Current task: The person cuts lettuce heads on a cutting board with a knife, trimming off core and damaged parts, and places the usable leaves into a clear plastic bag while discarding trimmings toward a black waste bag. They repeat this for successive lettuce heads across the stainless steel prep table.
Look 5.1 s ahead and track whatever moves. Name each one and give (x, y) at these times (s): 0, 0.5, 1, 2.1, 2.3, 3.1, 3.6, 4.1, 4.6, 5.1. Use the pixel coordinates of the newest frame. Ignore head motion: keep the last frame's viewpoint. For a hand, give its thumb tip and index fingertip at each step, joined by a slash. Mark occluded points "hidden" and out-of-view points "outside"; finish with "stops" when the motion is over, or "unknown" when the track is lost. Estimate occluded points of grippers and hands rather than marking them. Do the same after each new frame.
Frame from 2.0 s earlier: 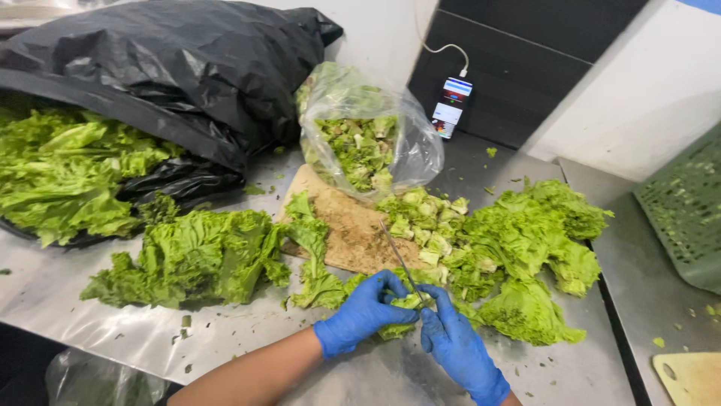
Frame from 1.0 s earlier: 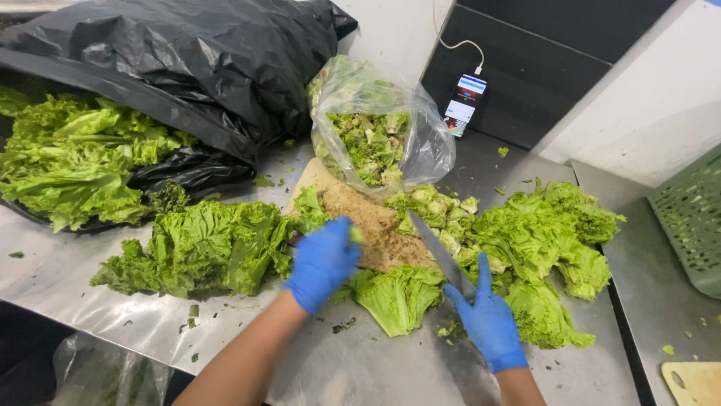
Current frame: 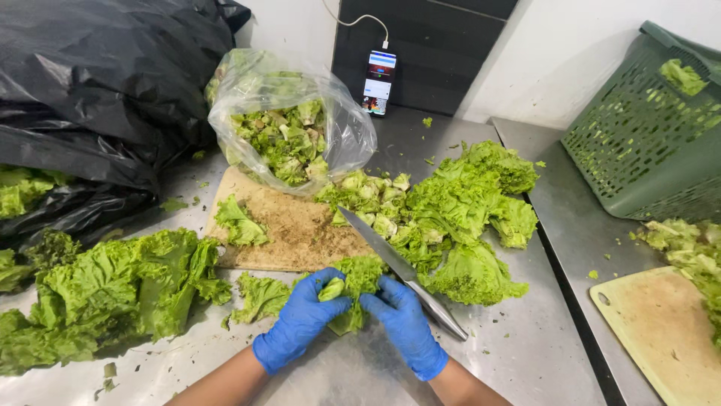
small lettuce heart with leaf scraps: (331, 290) (336, 292) (330, 286) (314, 271) (316, 275) (308, 268) (340, 323) (344, 316) (344, 311) (333, 289)
broad lettuce leaf: (360, 276) (359, 277) (361, 275) (368, 279) (369, 280) (371, 294) (371, 290) (338, 343) (347, 336) (346, 314)
left hand: (351, 303)/(350, 289) (353, 302)/(344, 280) (351, 294)/(346, 283) (336, 282)/(334, 266) (335, 290)/(332, 274) (332, 276)/(330, 269) (358, 322)/(367, 295) (353, 323)/(352, 306) (362, 325)/(354, 309) (353, 298)/(349, 281)
right hand: (362, 299)/(363, 292) (361, 303)/(364, 278) (371, 295)/(366, 272) (402, 270)/(395, 255) (407, 271)/(396, 258) (409, 277)/(399, 263) (390, 280)/(372, 270) (366, 316)/(366, 289) (366, 307)/(369, 299) (403, 278)/(408, 250)

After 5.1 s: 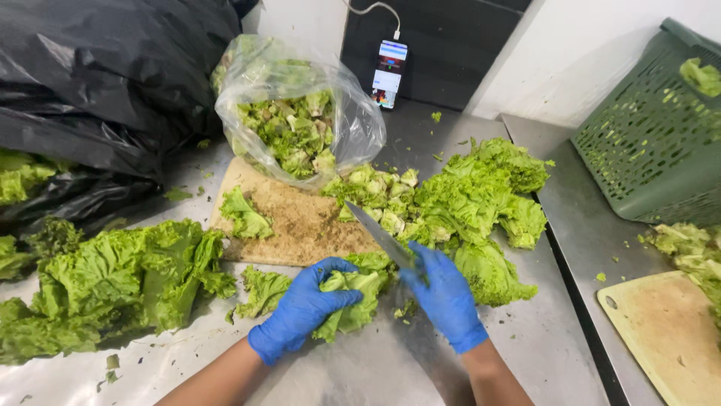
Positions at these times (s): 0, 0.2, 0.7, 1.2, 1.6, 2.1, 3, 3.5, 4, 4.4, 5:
steel chef's knife: (403, 259) (405, 263) (386, 267) (355, 276) (351, 279) (386, 247) (388, 272) (363, 246) stops
small lettuce heart with leaf scraps: (338, 284) (330, 277) (338, 286) (355, 295) (353, 296) (321, 262) (263, 227) (327, 298) (317, 275) (314, 268) (278, 284)
small frilly lettuce leaf: (246, 215) (246, 215) (246, 215) (246, 215) (246, 215) (246, 215) (234, 205) (373, 268) (366, 279) (370, 277) (235, 215)
broad lettuce leaf: (350, 310) (346, 305) (351, 314) (357, 327) (356, 330) (333, 294) (325, 318) (319, 335) (310, 323) (306, 317) hidden
left hand: (358, 294)/(354, 277) (352, 287)/(354, 274) (359, 295)/(360, 284) (368, 305)/(372, 297) (375, 308)/(373, 295) (333, 266)/(331, 256) (256, 231)/(265, 214) (348, 310)/(357, 303) (344, 284)/(340, 272) (334, 276)/(338, 259) (266, 274)/(264, 272)
right hand: (408, 275)/(414, 247) (410, 284)/(414, 251) (392, 291)/(391, 251) (380, 307)/(379, 284) (376, 302)/(378, 284) (401, 271)/(413, 241) (393, 284)/(408, 247) (384, 287)/(379, 269) (383, 289)/(388, 277) (397, 282)/(395, 264) (398, 276)/(387, 260)

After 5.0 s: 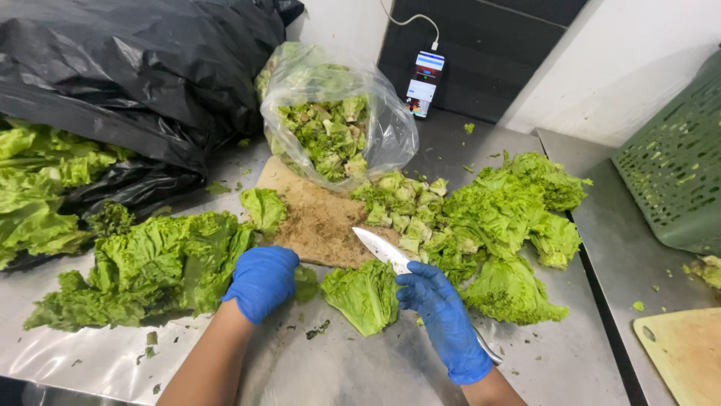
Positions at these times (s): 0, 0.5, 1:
small lettuce heart with leaf scraps: (302, 282) (287, 344) hidden
left hand: (291, 272)/(289, 269) (299, 380)/(312, 349) (322, 340)/(341, 332)
right hand: (422, 285)/(410, 268) (424, 274)/(425, 257) (416, 277)/(422, 261)

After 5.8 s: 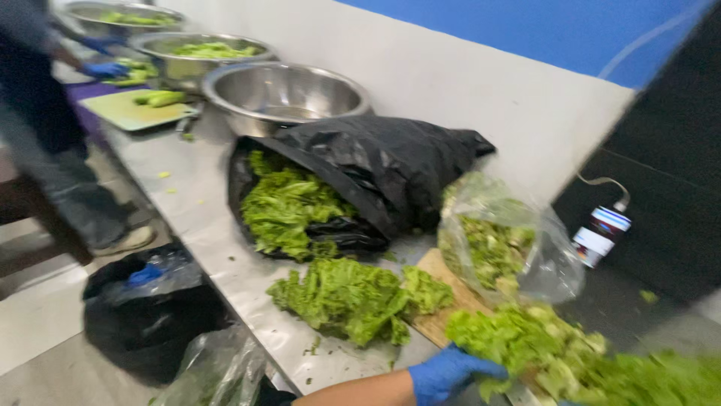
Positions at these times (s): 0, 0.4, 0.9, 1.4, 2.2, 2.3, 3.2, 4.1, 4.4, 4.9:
stack of lettuce leaves: (501, 341) (498, 365) (493, 370) (484, 374) (494, 381) (494, 380) (475, 354) (461, 337) (473, 352) (487, 378)
left hand: (504, 367)/(512, 345) (496, 398)/(500, 363) (478, 391)/(504, 390) outside (481, 372)/(508, 382) (482, 376)/(506, 377) (487, 388)/(494, 363) (469, 356)/(476, 350) (469, 373)/(483, 378) outside
right hand: (541, 393)/(549, 378) outside/(530, 402) outside outside/(513, 388) outside/(529, 390) outside/(532, 392) outside/(493, 402) outside outside outside

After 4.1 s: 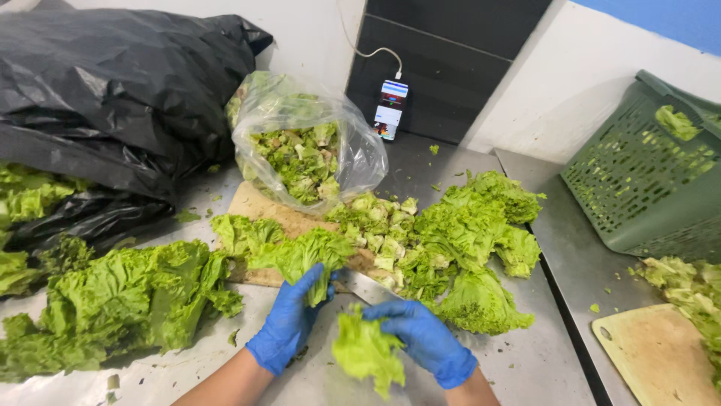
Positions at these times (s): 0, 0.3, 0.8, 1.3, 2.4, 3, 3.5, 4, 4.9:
stack of lettuce leaves: (306, 258) (323, 265) (339, 282) (339, 282) (320, 276) (326, 282) (328, 279) (311, 263) (353, 292)
light green lettuce leaf: (367, 351) (343, 363) stops
pale-ribbed lettuce leaf: hidden hidden hidden hidden hidden hidden hidden (364, 345) (356, 389)
left hand: (318, 272)/(324, 262) (324, 285)/(338, 281) (345, 310)/(360, 303) (346, 293)/(355, 280) (345, 301)/(343, 268) (348, 300)/(350, 286) (348, 309)/(351, 281) (330, 282)/(335, 264) (350, 307)/(359, 289)
right hand: (381, 327)/(366, 315) (370, 318)/(378, 306) (367, 312)/(372, 295) (376, 309)/(370, 292) (383, 299)/(375, 294) (381, 303)/(376, 304) (378, 307)/(380, 280) (371, 334)/(367, 320) (376, 310)/(368, 296)

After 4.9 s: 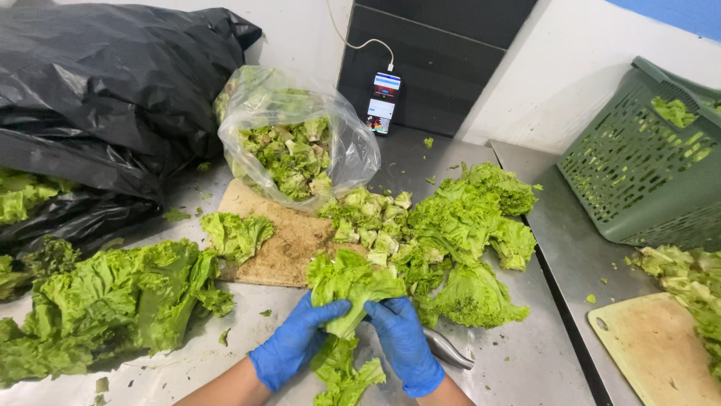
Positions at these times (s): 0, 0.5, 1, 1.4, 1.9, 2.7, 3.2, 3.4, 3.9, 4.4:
stack of lettuce leaves: (347, 288) (346, 280) (323, 268) (334, 275) (320, 262) (326, 267) (350, 286) (349, 287) (352, 282) (344, 281)
green lettuce leaf: hidden hidden (373, 272) (358, 333) (351, 361) (351, 361) hidden hidden hidden hidden
long lettuce leaf: hidden hidden hidden hidden hidden (373, 335) (354, 371) stops
left hand: (344, 303)/(353, 285) (344, 295)/(352, 278) (336, 287)/(340, 269) (348, 304)/(350, 273) (331, 286)/(335, 264) (334, 291)/(341, 276) (349, 315)/(356, 296) (348, 316)/(360, 301) (353, 331)/(355, 285) (353, 309)/(349, 277)
right hand: (371, 305)/(363, 292) (370, 302)/(369, 286) (373, 299)/(374, 290) (364, 308)/(384, 278) (365, 317)/(372, 293) (371, 330)/(364, 307) (358, 315)/(364, 295) (367, 301)/(369, 294) (351, 312)/(354, 304) (372, 297)/(364, 283)

